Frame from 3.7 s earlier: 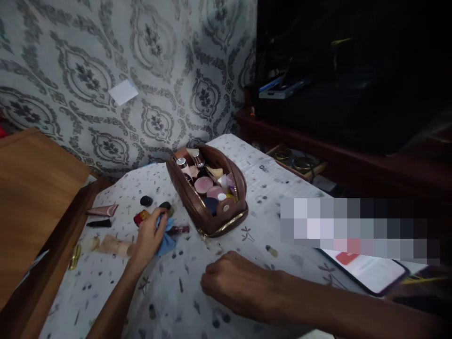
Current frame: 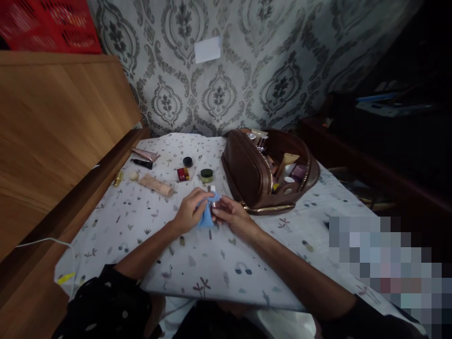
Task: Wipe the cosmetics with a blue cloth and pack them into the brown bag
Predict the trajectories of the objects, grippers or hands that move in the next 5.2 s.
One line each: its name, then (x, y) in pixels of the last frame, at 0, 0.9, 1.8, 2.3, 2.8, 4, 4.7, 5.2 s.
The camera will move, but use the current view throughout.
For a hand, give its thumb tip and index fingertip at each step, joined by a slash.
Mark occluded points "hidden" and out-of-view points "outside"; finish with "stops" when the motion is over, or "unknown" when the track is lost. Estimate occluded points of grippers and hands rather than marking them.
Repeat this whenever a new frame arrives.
blue cloth: (207, 215) (203, 221) (200, 219) (205, 217) (198, 213) (202, 216) stops
pink lip gloss with silver cap: (213, 199) (214, 200) (216, 202) (214, 205) (214, 209) (213, 211) (212, 208) (218, 204)
left hand: (206, 200)/(215, 196) (205, 209)/(216, 211) (204, 207)/(214, 208) (204, 210)/(218, 211) (199, 198)/(211, 195) (202, 202)/(214, 200) (200, 201)/(212, 194) (205, 199)/(211, 197)
right hand: (212, 211)/(211, 199) (215, 208)/(214, 201) (215, 203)/(212, 197) (216, 202)/(213, 197) (214, 206)/(213, 205) (217, 204)/(216, 207) (209, 210)/(209, 213) (215, 207)/(213, 200)

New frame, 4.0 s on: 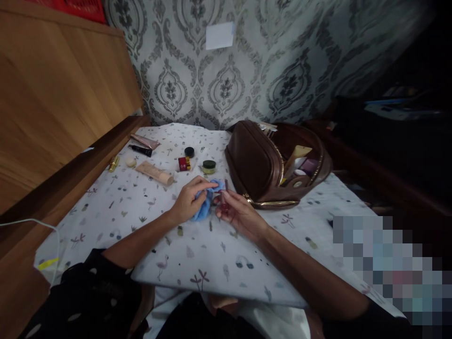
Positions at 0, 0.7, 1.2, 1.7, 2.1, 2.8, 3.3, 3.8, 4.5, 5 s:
blue cloth: (205, 204) (205, 203) (204, 203) (206, 219) (202, 215) (198, 209) stops
pink lip gloss with silver cap: (218, 199) (217, 196) (224, 191) (222, 196) (226, 191) (238, 167) (290, 118) hidden hidden hidden
left hand: (205, 190)/(218, 188) (203, 189)/(217, 182) (209, 188)/(215, 186) (220, 193)/(218, 203) (216, 187)/(207, 200) (209, 180)/(199, 193) (211, 185)/(201, 196) stops
right hand: (223, 192)/(220, 196) (214, 198)/(212, 202) (221, 194)/(218, 189) (217, 203)/(215, 193) (221, 198)/(221, 194) (235, 169)/(237, 150) (286, 120)/(294, 103) unknown

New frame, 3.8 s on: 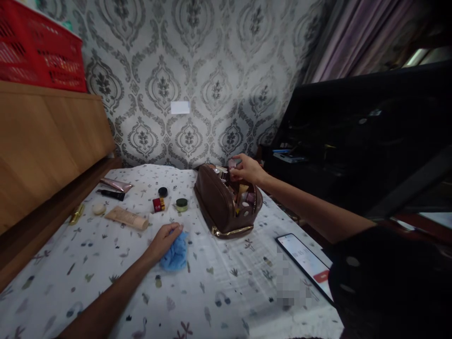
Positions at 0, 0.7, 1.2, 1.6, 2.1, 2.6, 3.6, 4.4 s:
blue cloth: (174, 253) (176, 254) (176, 254) (174, 256) (171, 234) (159, 216) (166, 223) (164, 243)
red jar with gold lid: (159, 204) (159, 204) (159, 204) (159, 204) (159, 204) (160, 206) (161, 210) (176, 233)
left hand: (185, 225)/(176, 237) (186, 226)/(176, 239) (186, 227)/(177, 239) (185, 227)/(181, 237) (173, 209)/(171, 218) (164, 199)/(166, 200) (166, 216)/(166, 210) (170, 239)/(172, 225)

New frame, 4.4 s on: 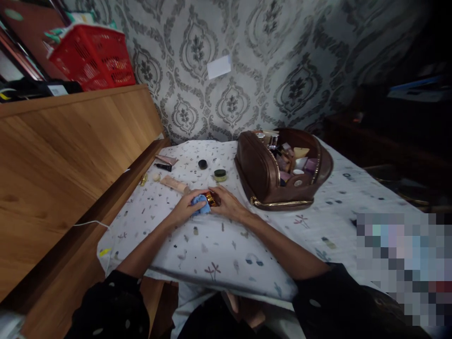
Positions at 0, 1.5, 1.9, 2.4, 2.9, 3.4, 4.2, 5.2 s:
blue cloth: (201, 204) (200, 196) (187, 189) (200, 188) (219, 194) (216, 193) (208, 194) (204, 194)
left hand: (206, 202)/(209, 191) (198, 181)/(199, 187) (187, 177)/(188, 179) (203, 187)/(205, 176) (220, 195)/(220, 186) (220, 194)/(213, 189) (212, 192)/(209, 187) (208, 194)/(210, 189)
right hand: (206, 209)/(206, 191) (203, 214)/(203, 195) (207, 204)/(208, 189) (213, 203)/(214, 185) (215, 201)/(214, 192) (214, 202)/(216, 194) (208, 204)/(212, 181) (214, 201)/(215, 186)

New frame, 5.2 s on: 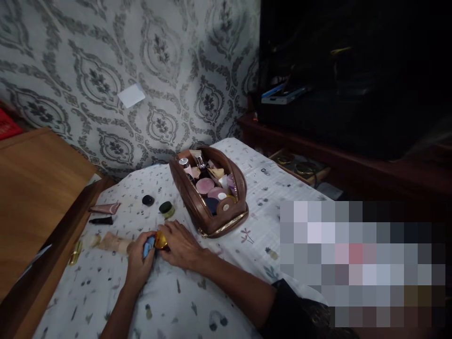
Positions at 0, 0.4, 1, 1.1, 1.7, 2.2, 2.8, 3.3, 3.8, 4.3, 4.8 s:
blue cloth: (148, 247) (150, 244) (152, 243) (152, 247) (92, 236) (98, 228) (127, 217) (138, 217) (143, 231) (147, 253) (155, 249)
red jar with gold lid: (162, 241) (163, 239) (164, 238) (166, 239) (170, 233) (171, 232) (170, 232) (167, 226) stops
small cream bottle with gold band: (94, 241) (94, 241) (94, 241) (94, 241) hidden hidden (135, 226) (142, 226) (151, 234) (165, 242) (165, 241)
left hand: (152, 245)/(155, 235) (152, 245)/(157, 234) (153, 246)/(158, 235) (153, 250)/(158, 237) (91, 239)/(92, 230) (100, 233)/(102, 221) (129, 222)/(133, 212) (137, 224)/(143, 217) (146, 230)/(151, 224) (152, 241)/(157, 229) (159, 248)/(164, 233)
right hand: (160, 251)/(158, 230) (162, 249)/(158, 227) (167, 247)/(159, 227) (168, 247)/(160, 227) (168, 241)/(167, 221) (170, 240)/(169, 220) (170, 240)/(168, 221) (171, 232)/(165, 218) (163, 249)/(157, 234) (159, 254)/(158, 239) (163, 248)/(163, 240)

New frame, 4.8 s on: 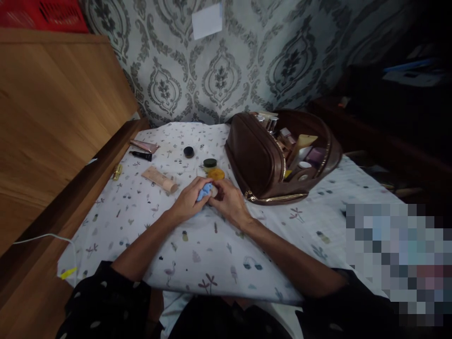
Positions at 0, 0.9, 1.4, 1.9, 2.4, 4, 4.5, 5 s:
blue cloth: (205, 192) (196, 194) (196, 198) (196, 197) (200, 195) hidden (263, 165) (263, 161)
small cream bottle with gold band: (207, 191) (209, 190) (211, 187) (213, 189) (217, 192) (372, 122) (428, 137) (398, 140)
left hand: (210, 192)/(215, 182) (204, 180)/(209, 181) (207, 185)/(211, 184) (208, 186)/(212, 183) (213, 190)/(217, 184) unknown
right hand: (209, 195)/(209, 188) (205, 194)/(209, 183) (206, 193)/(210, 188) (214, 177)/(209, 193) (208, 187)/(210, 179) (279, 159)/(285, 132) (393, 156)/(404, 148) (372, 160)/(416, 136)

